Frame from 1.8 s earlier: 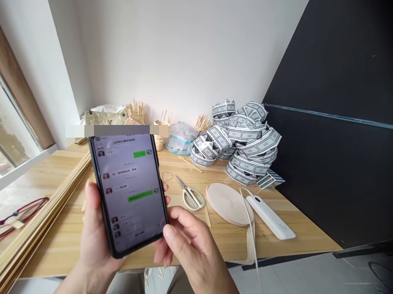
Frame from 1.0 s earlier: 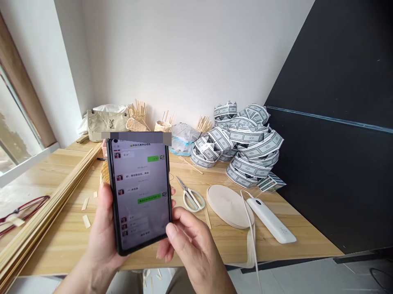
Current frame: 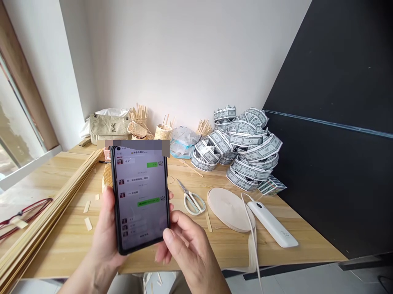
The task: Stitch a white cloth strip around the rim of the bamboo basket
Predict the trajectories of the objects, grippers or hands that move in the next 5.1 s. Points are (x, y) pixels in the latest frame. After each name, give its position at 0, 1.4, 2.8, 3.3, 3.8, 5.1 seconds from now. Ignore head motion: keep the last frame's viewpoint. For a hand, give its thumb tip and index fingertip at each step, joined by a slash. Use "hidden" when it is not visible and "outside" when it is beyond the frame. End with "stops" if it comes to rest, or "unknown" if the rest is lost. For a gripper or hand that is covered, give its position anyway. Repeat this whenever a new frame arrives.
black smartphone: (140, 197) (148, 205) (151, 208) (148, 200) (148, 200) (142, 198)
left hand: (115, 186)/(159, 189) (129, 192)/(150, 176) (132, 195)/(156, 193) (128, 187)/(158, 194) (131, 188)/(151, 192) (125, 184)/(147, 191)
right hand: (162, 225)/(157, 231) (170, 199)/(164, 195) (179, 200)/(172, 193) (153, 271)/(147, 221) (140, 276)/(137, 221) (143, 261)/(135, 213)

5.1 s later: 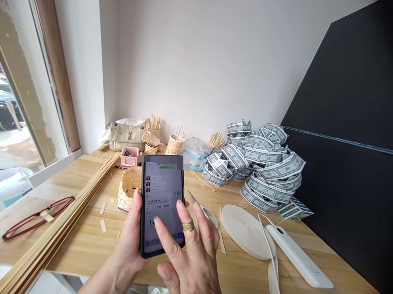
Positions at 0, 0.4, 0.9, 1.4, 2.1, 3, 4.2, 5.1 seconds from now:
left hand: (147, 190)/(168, 199) (143, 188)/(172, 195) (139, 189)/(170, 199) (138, 188)/(171, 192) (147, 192)/(172, 195) (146, 193)/(169, 195) (141, 188)/(171, 195) (143, 193)/(167, 199)
right hand: (164, 268)/(157, 219) (152, 286)/(145, 229) (160, 278)/(153, 226) (170, 288)/(167, 228) (158, 276)/(157, 221) (152, 274)/(146, 222) (162, 276)/(155, 225) (154, 271)/(149, 221)

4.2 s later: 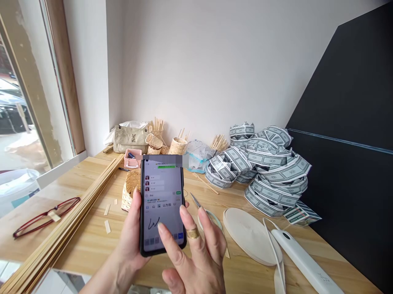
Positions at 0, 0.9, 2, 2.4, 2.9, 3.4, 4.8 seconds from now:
right hand: (166, 276)/(158, 226) (158, 271)/(153, 222) (166, 280)/(163, 224) (160, 280)/(156, 223) (155, 267)/(152, 218) (155, 275)/(149, 225) (161, 276)/(158, 224)

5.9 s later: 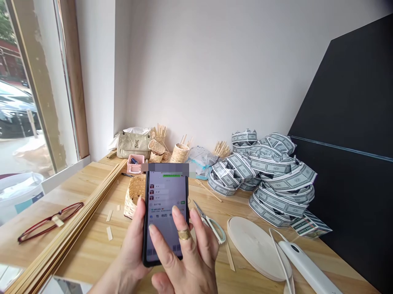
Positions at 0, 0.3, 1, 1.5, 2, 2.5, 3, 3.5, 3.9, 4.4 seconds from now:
left hand: (149, 202)/(174, 205) (147, 200)/(172, 202) (145, 199)/(171, 199) (144, 200)/(173, 201) (145, 198)/(173, 203) (146, 198)/(172, 203) (145, 195)/(175, 204) (143, 193)/(176, 198) (144, 196)/(173, 200) (146, 204)/(171, 207)
right hand: (156, 280)/(150, 226) (158, 271)/(154, 225) (162, 283)/(155, 231) (163, 283)/(156, 231) (167, 277)/(159, 227) (171, 274)/(163, 227) (171, 278)/(161, 228) outside/(162, 239) outside/(164, 236) outside/(158, 233)

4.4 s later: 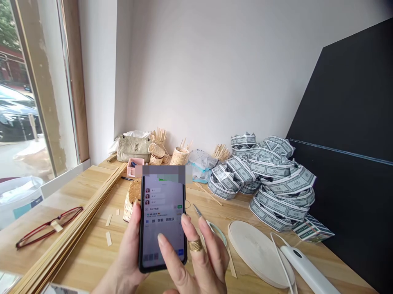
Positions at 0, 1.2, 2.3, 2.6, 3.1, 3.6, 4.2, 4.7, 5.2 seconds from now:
left hand: (145, 208)/(170, 211) (143, 201)/(170, 206) (141, 198)/(172, 204) (140, 201)/(170, 206) (145, 203)/(166, 211) (141, 202)/(167, 209) (139, 203)/(168, 208) stops
right hand: outside/(158, 237) (150, 286)/(145, 235) (160, 289)/(155, 235) outside/(161, 235) (156, 293)/(151, 236) (153, 290)/(149, 235) (167, 277)/(161, 228) (163, 290)/(158, 238) (167, 290)/(159, 239)

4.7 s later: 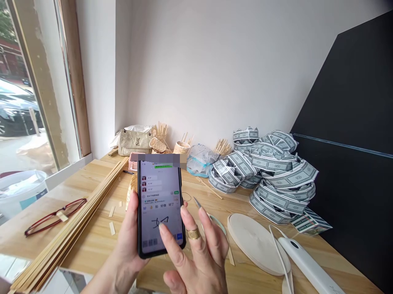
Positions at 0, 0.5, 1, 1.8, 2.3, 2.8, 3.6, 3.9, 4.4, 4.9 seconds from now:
black smartphone: (160, 205) (159, 205) (159, 202) (167, 193) (163, 197) (172, 210) (161, 198) (162, 198) stops
left hand: (141, 192)/(169, 197) (139, 192)/(171, 197) (140, 187)/(173, 188) (148, 179)/(181, 185) (145, 180)/(177, 185) (154, 195)/(179, 197) (144, 187)/(174, 187) (143, 185)/(174, 188) (149, 186)/(176, 186) (151, 186)/(177, 181)
right hand: (166, 273)/(161, 226) (170, 273)/(162, 228) (199, 239)/(194, 210) (176, 229)/(173, 221) (197, 215)/(188, 207) (191, 200)/(190, 207) (181, 233)/(176, 207) (171, 235)/(172, 205) (171, 234)/(174, 202) (169, 233)/(173, 202)

